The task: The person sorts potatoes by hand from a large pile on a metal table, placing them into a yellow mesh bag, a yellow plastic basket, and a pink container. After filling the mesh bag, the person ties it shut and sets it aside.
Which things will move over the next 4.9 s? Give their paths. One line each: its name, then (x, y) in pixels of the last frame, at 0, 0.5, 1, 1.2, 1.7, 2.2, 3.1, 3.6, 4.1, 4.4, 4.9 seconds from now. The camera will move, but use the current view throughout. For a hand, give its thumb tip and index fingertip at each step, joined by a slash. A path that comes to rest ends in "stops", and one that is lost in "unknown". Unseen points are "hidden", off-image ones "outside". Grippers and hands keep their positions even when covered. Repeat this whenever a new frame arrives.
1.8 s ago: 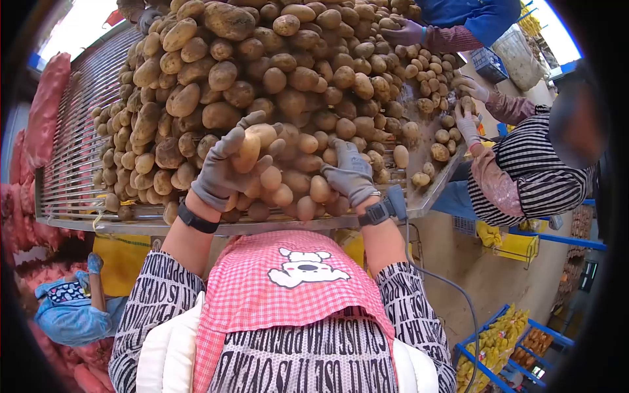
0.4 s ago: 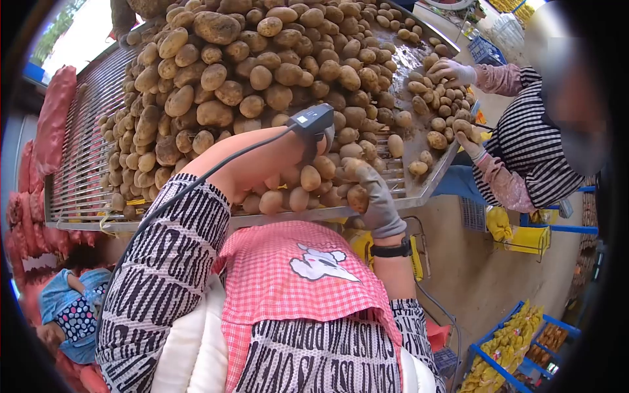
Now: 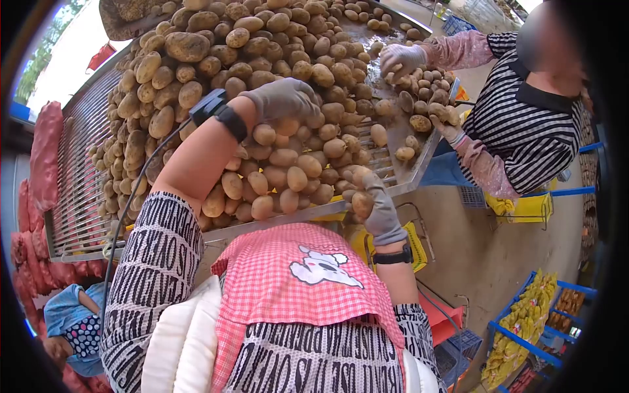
handful of potatoes: (287, 125) (210, 192) (227, 223) (234, 219) (247, 218) (230, 192) (427, 372) hidden hidden hidden hidden
handful of potatoes: (359, 194) (281, 135) (289, 145) (278, 147) (314, 120) (369, 234) (398, 379) hidden hidden hidden hidden
cluster of potatoes: hidden hidden hidden hidden hidden hidden hidden hidden (296, 204) (263, 198) (288, 176)
left hand: (306, 121)/(306, 116) (200, 166)/(226, 156) (221, 187)/(236, 175) (252, 208)/(260, 175) (261, 202)/(261, 178) (215, 178)/(253, 166) (431, 379)/(437, 369) (398, 315)/(396, 312) (291, 251)/(298, 243) (240, 218)/(242, 208) (276, 210)/(270, 176)
right hand: (366, 176)/(356, 168) (267, 124)/(268, 124) (274, 139)/(274, 142) (266, 143)/(267, 145) (334, 101)/(306, 110) (407, 243)/(374, 215) (404, 389)/(406, 374) (393, 352)/(390, 343) (382, 251)/(380, 244) (272, 202)/(283, 172) (288, 206)/(287, 171)

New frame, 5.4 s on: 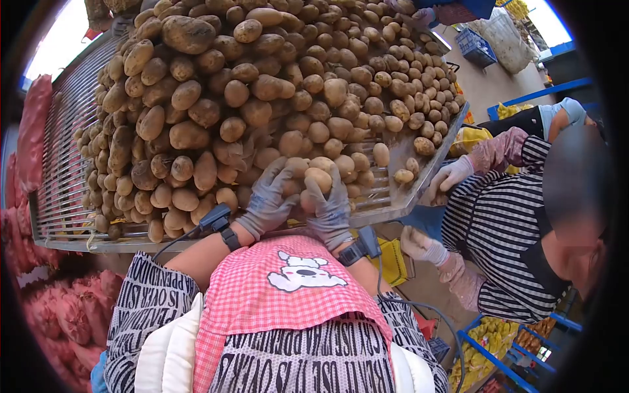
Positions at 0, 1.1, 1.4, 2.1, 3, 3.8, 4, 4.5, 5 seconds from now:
handful of potatoes: hidden hidden hidden hidden (355, 129) (287, 183) (279, 181) (281, 159) (322, 136)
handful of potatoes: hidden hidden hidden hidden hidden hidden hidden (392, 152) (356, 192)
left hand: (296, 195)/(296, 164) (342, 168)/(361, 155) (333, 129)/(348, 126) (362, 137)/(369, 113) (363, 147)/(362, 111) (287, 167)/(301, 160) (278, 163)/(297, 156) (287, 146)/(290, 135) (325, 124)/(337, 113)
right hand: (302, 206)/(305, 176) (384, 183)/(394, 173) (385, 183)/(395, 173) (384, 182)/(392, 174) (395, 166)/(404, 153) (362, 130)/(367, 100) (364, 126)/(368, 99) (407, 147)/(402, 137) (359, 177)/(349, 166)

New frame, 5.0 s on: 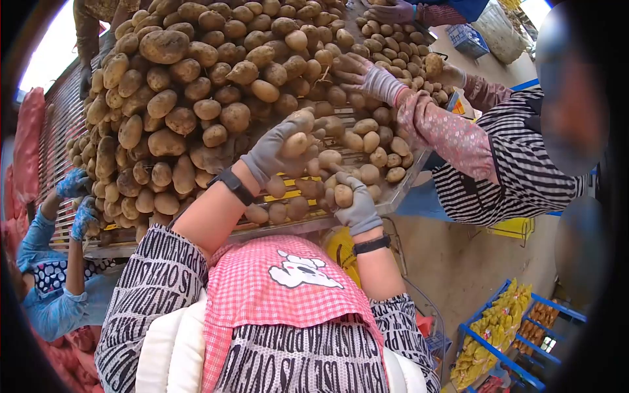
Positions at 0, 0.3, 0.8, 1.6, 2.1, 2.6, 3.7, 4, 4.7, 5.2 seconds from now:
handful of potatoes: (298, 135) (267, 175) (264, 205) (235, 229) (287, 238) (401, 349) hidden hidden hidden hidden
handful of potatoes: (339, 192) (354, 169) (330, 162) (309, 183) (381, 258) (354, 359) hidden hidden hidden hidden
left hand: (299, 122)/(313, 110) (267, 160)/(286, 146) (265, 196)/(285, 182) (233, 217)/(253, 203) (293, 222)/(313, 215) (419, 345)/(411, 352) (275, 214)/(282, 211) (208, 219)/(216, 212) (263, 220)/(260, 196) (273, 213)/(270, 199)
right hand: (341, 176)/(331, 165) (352, 157)/(346, 148) (333, 163)/(329, 153) (312, 192)/(308, 178) (409, 267)/(392, 238) (365, 368)/(362, 353) (391, 242)/(390, 235) (325, 211)/(328, 206) (360, 171)/(365, 161) (280, 214)/(279, 207)

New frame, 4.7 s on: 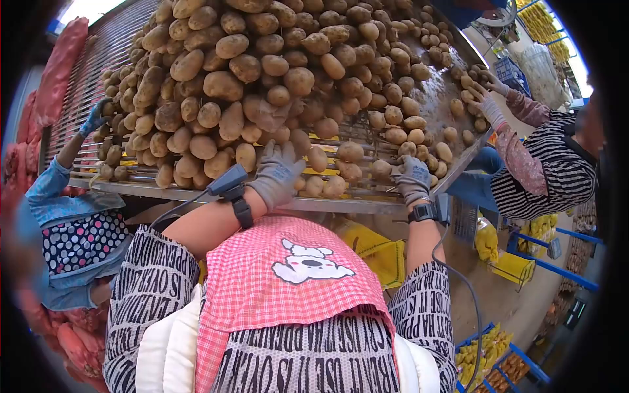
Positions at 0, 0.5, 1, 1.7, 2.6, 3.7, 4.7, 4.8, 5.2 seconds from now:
handful of potatoes: hidden hidden hidden (405, 250) (383, 330) (367, 346) (375, 345) (379, 358) hidden
left hand: (296, 188)/(300, 164) (308, 184)/(309, 169) (320, 151)/(318, 121) (396, 230)/(399, 203) (406, 211)/(410, 202) (435, 167)/(448, 166) (375, 352)/(402, 354) (391, 342)/(416, 340) (385, 271)/(386, 266)
right hand: (397, 167)/(403, 160) (315, 187)/(314, 180) (356, 170)/(357, 159) (422, 250)/(416, 234) (392, 346)/(398, 329) (369, 363)/(377, 350) (376, 357)/(385, 344) (381, 373)/(391, 357) (408, 338)/(413, 327)

